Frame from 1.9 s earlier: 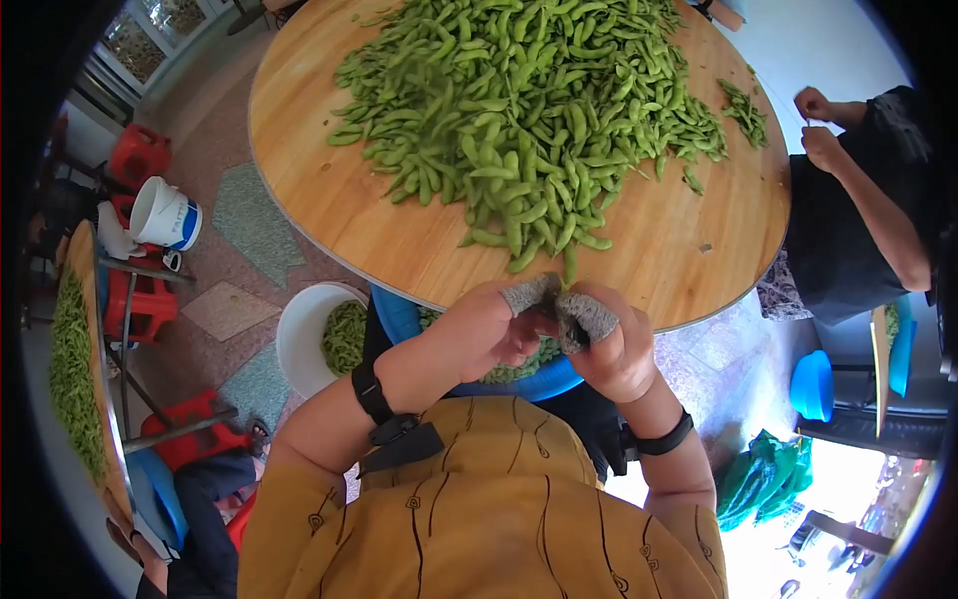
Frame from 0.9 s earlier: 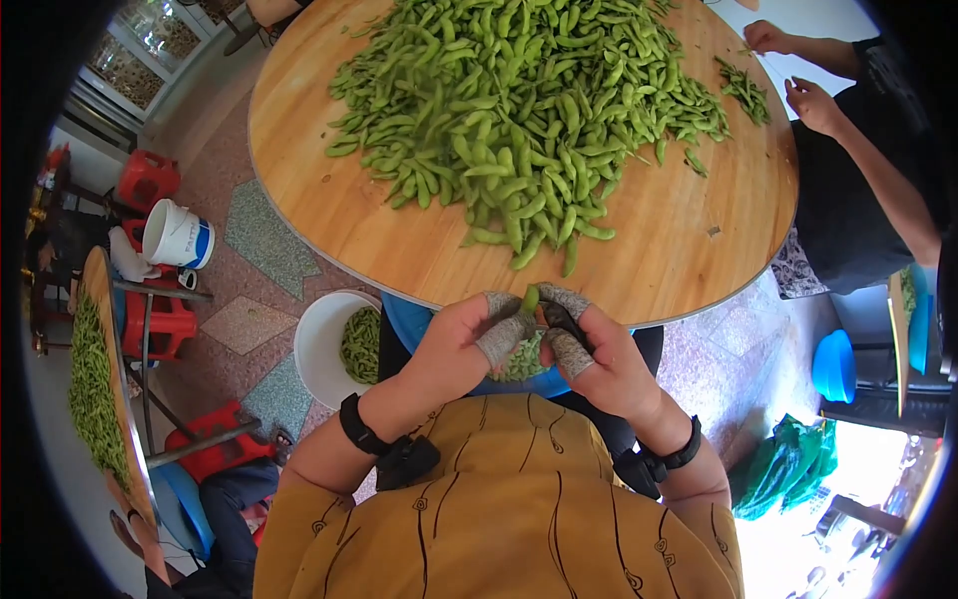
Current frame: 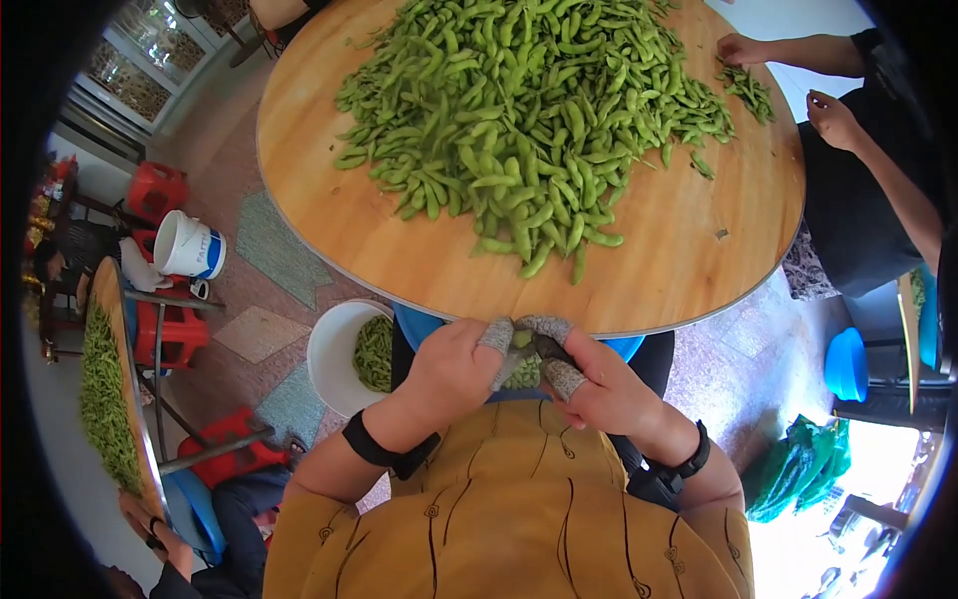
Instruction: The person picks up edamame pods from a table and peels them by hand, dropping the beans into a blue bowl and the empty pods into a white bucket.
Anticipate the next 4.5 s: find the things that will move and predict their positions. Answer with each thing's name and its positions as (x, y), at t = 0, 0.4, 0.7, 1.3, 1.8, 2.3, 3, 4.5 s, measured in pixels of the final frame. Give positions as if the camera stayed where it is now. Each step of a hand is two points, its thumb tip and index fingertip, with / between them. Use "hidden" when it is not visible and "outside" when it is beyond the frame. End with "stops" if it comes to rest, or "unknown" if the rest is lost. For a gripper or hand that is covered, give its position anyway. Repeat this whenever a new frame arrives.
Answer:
small black peeling knife: (551, 349) (569, 340) (531, 363) (554, 371) (527, 377) (583, 263) (593, 326) (554, 341)
green edamame pod: (521, 338) (532, 351) (514, 382) (531, 402) (507, 386) (402, 359) hidden hidden
green edamame pod: (579, 264) (579, 264) (579, 264) (579, 264) (579, 264) (572, 262) (545, 295) (534, 321)
left hand: (502, 352)/(501, 339) (521, 381)/(524, 372) (497, 407)/(502, 396) (524, 436)/(533, 429) (500, 403)/(499, 390) (424, 371)/(399, 362) (531, 323)/(538, 326) (510, 349)/(521, 320)
right hand: (550, 373)/(524, 337) (553, 347)/(549, 309) (541, 384)/(552, 367) (530, 403)/(523, 393) (527, 387)/(530, 371) (570, 278)/(588, 256) (572, 331)/(575, 289) (544, 354)/(522, 331)

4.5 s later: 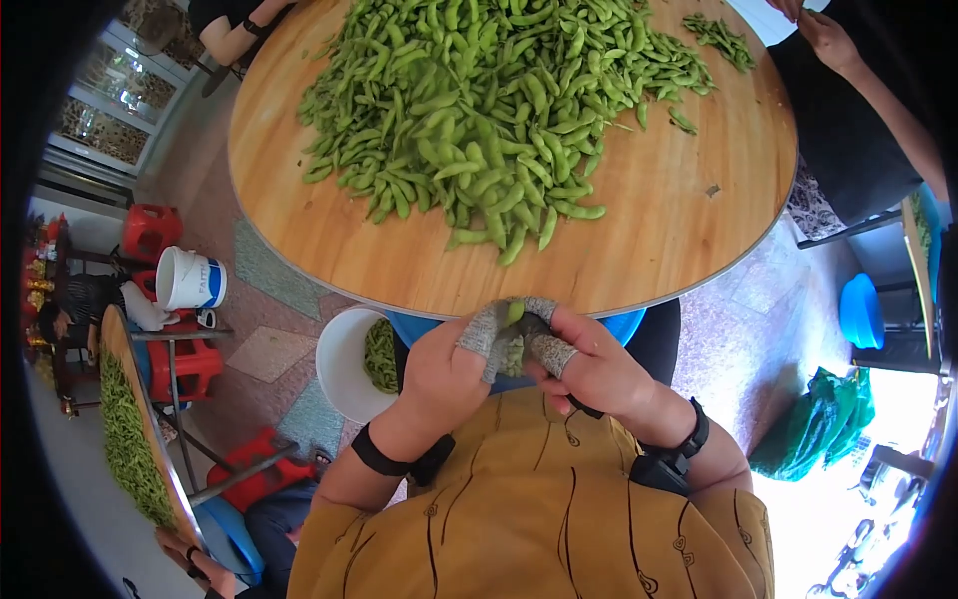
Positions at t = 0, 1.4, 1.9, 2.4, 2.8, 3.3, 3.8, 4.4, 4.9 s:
small black peeling knife: (539, 329) (557, 242) (588, 293) (557, 323) (550, 331) (538, 331) (559, 325) (512, 341) (562, 261)
green edamame pod: (515, 311) (362, 357) hidden hidden hidden hidden hidden hidden hidden
green edamame pod: (548, 226) (539, 228) (539, 279) (515, 297) (520, 322) (514, 319) (510, 319) (489, 355) (397, 357)
left hand: (495, 343)/(500, 312) (368, 376)/(364, 362) (547, 319)/(556, 296) (513, 324)/(520, 307) (507, 348)/(507, 321) (489, 345)/(491, 315) (491, 337)/(508, 310) (461, 382)/(472, 365) (412, 367)/(407, 343)
right hand: (529, 344)/(504, 322) (542, 256)/(560, 238) (566, 296)/(557, 295) (546, 350)/(531, 293) (541, 351)/(519, 312) (531, 345)/(506, 327) (541, 351)/(533, 332) (526, 371)/(533, 343) (566, 272)/(575, 255)

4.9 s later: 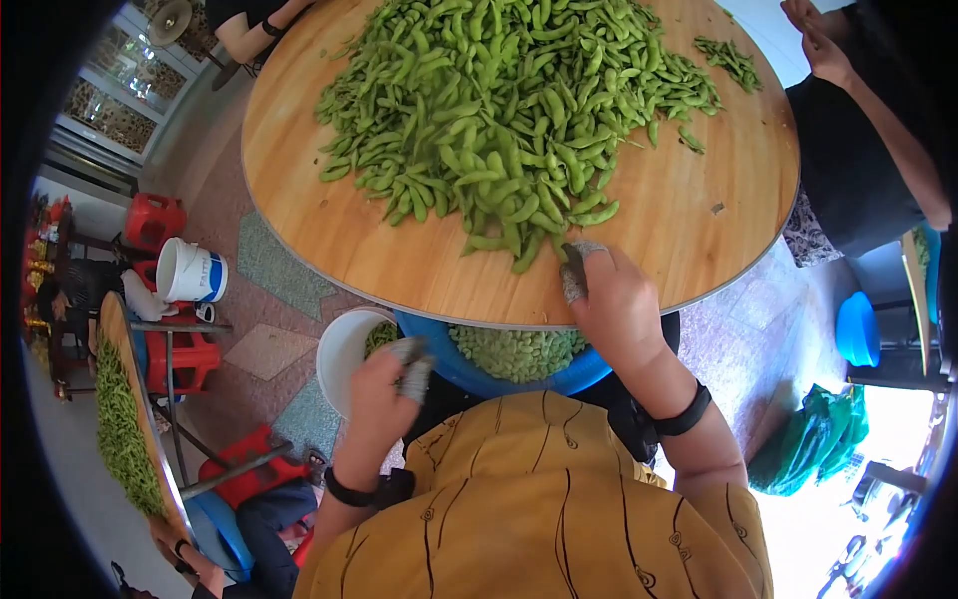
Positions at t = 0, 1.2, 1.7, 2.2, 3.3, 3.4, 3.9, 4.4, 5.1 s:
small black peeling knife: (575, 270) (566, 337) (555, 340) (574, 336) (522, 375) (534, 368) (550, 323) (596, 267) (609, 266)
green edamame pod: (558, 247) (538, 326) (528, 323) (532, 329) (509, 365) (514, 366) (493, 350) (370, 352) hidden
green edamame pod: (527, 253) (527, 253) (527, 253) (527, 253) (527, 253) (527, 253) (527, 253) (568, 254) (556, 290)
left hand: (423, 368)/(420, 343) (521, 359)/(527, 333) (515, 343)/(510, 317) (515, 348)/(527, 329) (507, 372)/(525, 353) (509, 372)/(525, 354) (483, 367)/(495, 343) (368, 369)/(362, 345) (529, 296)/(531, 273)
right hand: (577, 280)/(587, 265) (555, 350)/(532, 316) (551, 357)/(527, 340) (551, 345)/(558, 315) (526, 388)/(530, 371) (530, 382)/(537, 362) (528, 343)/(549, 327) (577, 272)/(593, 253) (582, 286)/(578, 274)

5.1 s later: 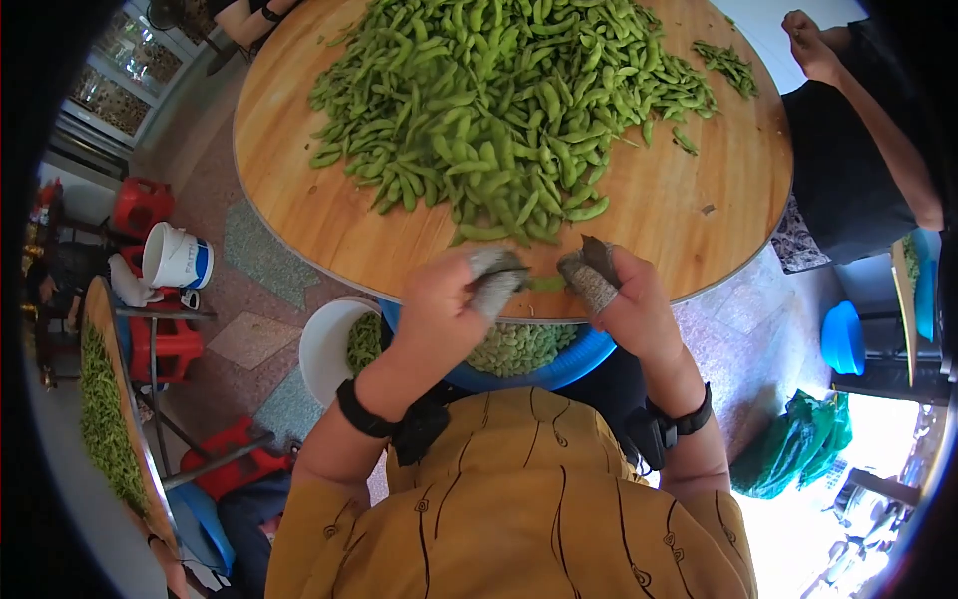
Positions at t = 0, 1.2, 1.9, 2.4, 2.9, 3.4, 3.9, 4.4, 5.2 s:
small black peeling knife: (599, 261) (542, 330) (536, 336) (540, 335) (531, 337) (504, 358) (522, 345) (558, 227) (546, 324)
green edamame pod: (545, 283) (510, 313) (510, 327) (512, 321) (514, 339) (500, 367) (497, 345) (338, 347) hidden
green edamame pod: hidden hidden hidden hidden hidden hidden (541, 233) (538, 235) (513, 309)
left hand: (518, 287)/(520, 265) (503, 350)/(514, 330) (503, 361)/(508, 343) (500, 343)/(503, 327) (497, 378)/(507, 356) (488, 362)/(505, 340) (497, 363)/(505, 335) (352, 359)/(330, 330) (503, 335)/(508, 321)
right hand: (571, 280)/(567, 268) (540, 352)/(516, 310) (539, 348)/(507, 329) (534, 352)/(513, 341) (527, 360)/(538, 332) (524, 375)/(523, 359) (523, 358)/(528, 339) (555, 229)/(559, 210) (544, 338)/(522, 301)

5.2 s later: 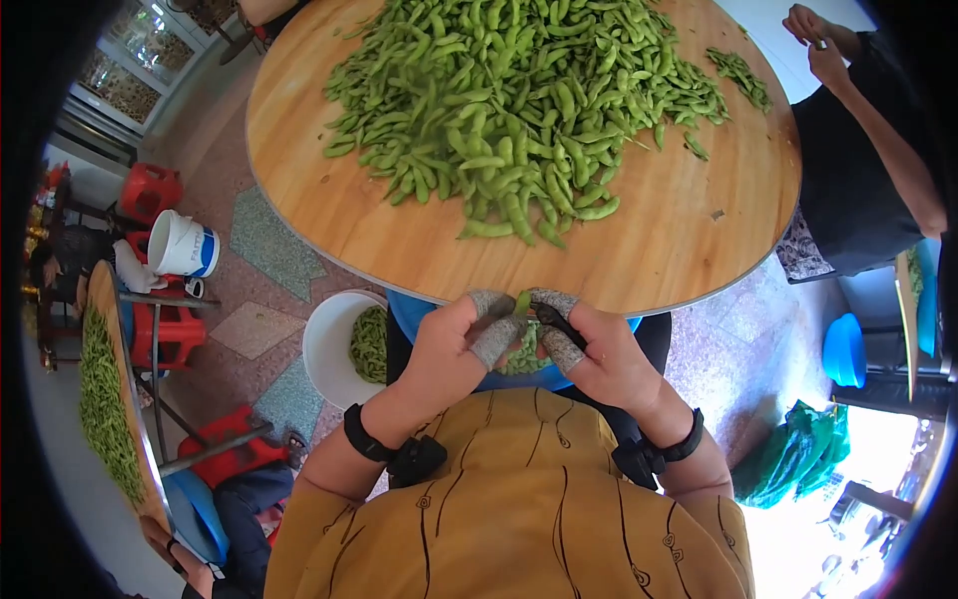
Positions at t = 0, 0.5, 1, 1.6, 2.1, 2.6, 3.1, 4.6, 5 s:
small black peeling knife: (555, 320) (545, 335) (549, 330) (555, 333) (519, 346) (548, 351) (574, 255) (546, 338) (547, 337)
green edamame pod: (522, 304) (517, 326) (524, 314) (529, 335) (513, 358) (494, 329) hidden hidden hidden
green edamame pod: (549, 234) (549, 234) (549, 234) (549, 234) (549, 234) (549, 234) (553, 238) (519, 331) (512, 315)
left hand: (512, 330)/(517, 315) (490, 328)/(506, 332) (500, 339)/(504, 319) (515, 363)/(520, 347) (497, 362)/(499, 352) (489, 346)/(494, 329) (348, 367)/(348, 349) (510, 345)/(522, 343) (508, 333)/(507, 298)
right hand: (553, 334)/(532, 297) (557, 333)/(520, 320) (542, 345)/(522, 332) (538, 350)/(548, 323) (534, 367)/(541, 350) (551, 365)/(558, 357) (567, 256)/(577, 245) (549, 353)/(520, 330) (542, 354)/(519, 323)

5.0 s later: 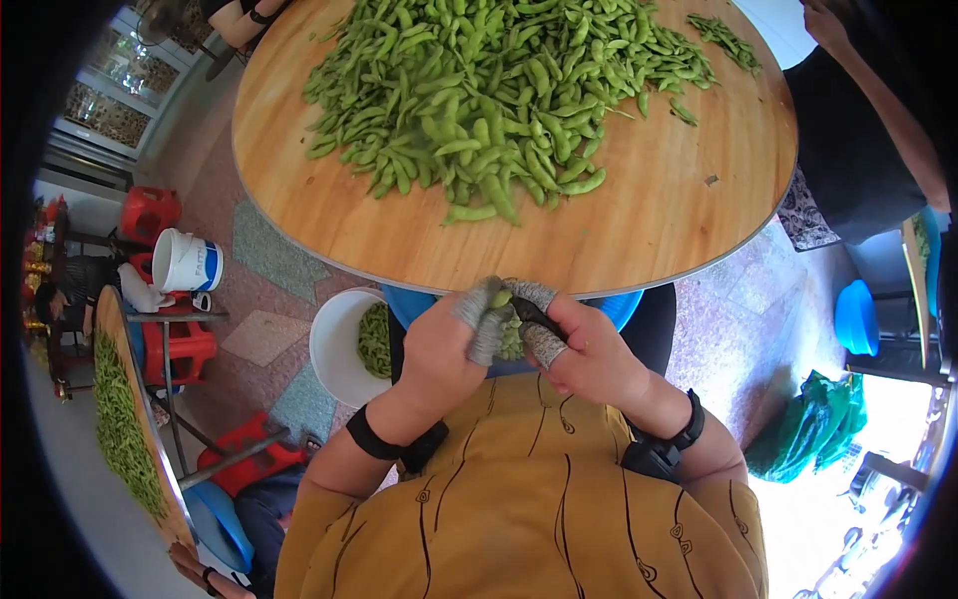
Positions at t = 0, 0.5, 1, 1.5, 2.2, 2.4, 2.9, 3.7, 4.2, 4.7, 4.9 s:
small black peeling knife: (536, 317) (531, 328) (521, 217) (561, 278) (534, 299) (528, 306) (535, 304) (500, 340) (527, 308) (463, 217) (481, 226)
green edamame pod: (500, 298) (502, 329) (387, 336) hidden hidden hidden hidden hidden hidden hidden hidden
green edamame pod: (501, 201) (501, 201) (499, 202) (489, 265) (505, 291) (498, 299) (500, 296) (466, 327) (488, 339) (337, 348) hidden
green edamame pod: (472, 213) (472, 213) (472, 213) (472, 213) (472, 213) (472, 213) (472, 213) (472, 213) (472, 213) (451, 216) (469, 237)
left hand: (496, 317)/(491, 281) (474, 353)/(489, 325) (398, 348)/(394, 325) (492, 300)/(499, 265) (497, 324)/(495, 298) (481, 324)/(491, 311) (484, 310)/(497, 304) (442, 347)/(444, 335) (480, 357)/(490, 348) (341, 369)/(339, 363) (407, 336)/(406, 311)
right hand: (531, 336)/(506, 306) (532, 342)/(541, 322) (522, 230)/(528, 205) (541, 296)/(534, 266) (529, 320)/(497, 286) (528, 324)/(497, 304) (527, 326)/(500, 305) (512, 363)/(514, 336) (501, 335)/(502, 327) (462, 237)/(475, 207) (468, 237)/(478, 212)

